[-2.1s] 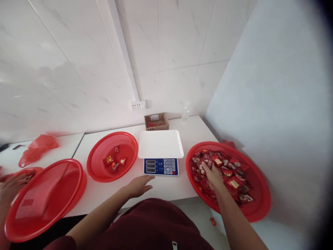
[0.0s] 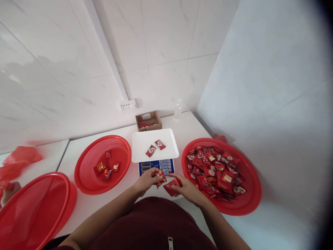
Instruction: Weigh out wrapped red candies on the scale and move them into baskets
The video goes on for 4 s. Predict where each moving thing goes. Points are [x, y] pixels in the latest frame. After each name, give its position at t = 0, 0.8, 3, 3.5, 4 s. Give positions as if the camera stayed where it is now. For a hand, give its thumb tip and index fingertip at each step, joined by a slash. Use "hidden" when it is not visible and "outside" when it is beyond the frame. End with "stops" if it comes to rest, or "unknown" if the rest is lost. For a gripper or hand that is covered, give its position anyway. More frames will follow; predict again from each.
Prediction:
bright red candy packet: [172, 187] [162, 152] stops
small red wrapped candy: [160, 178] [145, 180] [148, 179] [148, 180] [147, 183]
left hand: [165, 177]/[162, 175] [146, 175]/[143, 176] [149, 174]/[147, 175] [149, 176]/[147, 176] [148, 178]/[146, 178]
right hand: [170, 186]/[168, 175] [198, 167]/[200, 159] unknown

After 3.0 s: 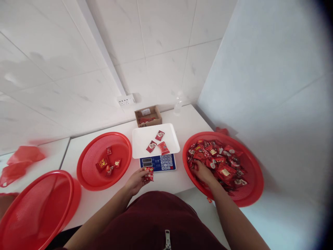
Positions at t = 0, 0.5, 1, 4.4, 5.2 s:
left hand: [150, 170]/[148, 171] [150, 171]/[148, 172] [149, 173]/[147, 174] [125, 164]/[126, 159] [124, 164]/[126, 162]

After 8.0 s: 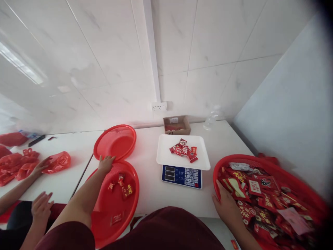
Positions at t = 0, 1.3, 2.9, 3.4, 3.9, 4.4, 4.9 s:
handful of red wrapped candies: [184, 151] [184, 151] [216, 193] [194, 170] [164, 170] [156, 157] [143, 150]
right hand: [214, 193]/[216, 181] [194, 163]/[197, 154] [218, 178]/[216, 180] [200, 158]/[199, 157] [161, 173]/[160, 156] [162, 159]/[162, 144] [220, 190]/[222, 181]

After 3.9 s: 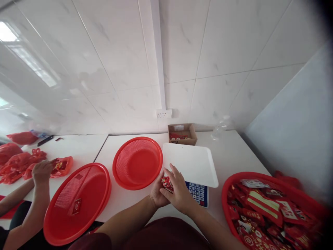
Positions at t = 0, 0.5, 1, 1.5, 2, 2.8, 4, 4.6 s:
handful of red wrapped candies: [167, 183] [159, 169] [147, 159] stops
small pale pink candy: hidden hidden hidden hidden hidden [238, 203] hidden [212, 208]
left hand: [166, 170]/[176, 173] [149, 159]/[162, 160] [128, 155]/[136, 155] [155, 160]/[158, 159] [173, 175]/[176, 175] [183, 186]/[184, 185] [216, 205]/[220, 212] [218, 213]/[213, 213]
right hand: [163, 188]/[163, 169] [164, 174]/[166, 157] [229, 213]/[232, 202] [256, 226]/[249, 215] [245, 229]/[245, 210] [239, 210]/[242, 198] [255, 223]/[250, 212] [212, 217]/[209, 200]

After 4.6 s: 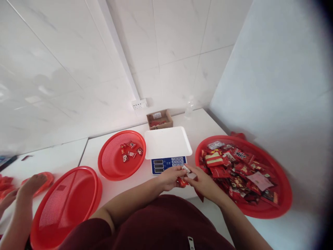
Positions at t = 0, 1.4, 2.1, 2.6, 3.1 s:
small pale pink candy: [187, 170] [122, 165] stops
red and yellow candy packet: hidden hidden [183, 180] [159, 164] [125, 155]
left hand: [189, 170]/[187, 172] [139, 152]/[137, 148] [191, 186]/[187, 180] [160, 161]/[159, 163] [126, 155]/[124, 156]
right hand: [186, 175]/[184, 165] [223, 171]/[222, 170] [198, 183]/[193, 185] [212, 179]/[208, 170] [210, 178]/[209, 174]

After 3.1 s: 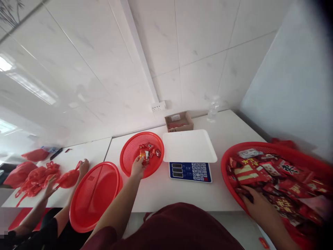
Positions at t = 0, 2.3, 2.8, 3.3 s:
red and yellow candy packet: [144, 155] [186, 149] stops
few red wrapped candies: hidden [149, 142] [176, 148] [176, 149]
left hand: [145, 155]/[143, 155] [153, 143]/[153, 141] [176, 167]/[177, 154] [166, 190]/[170, 178]

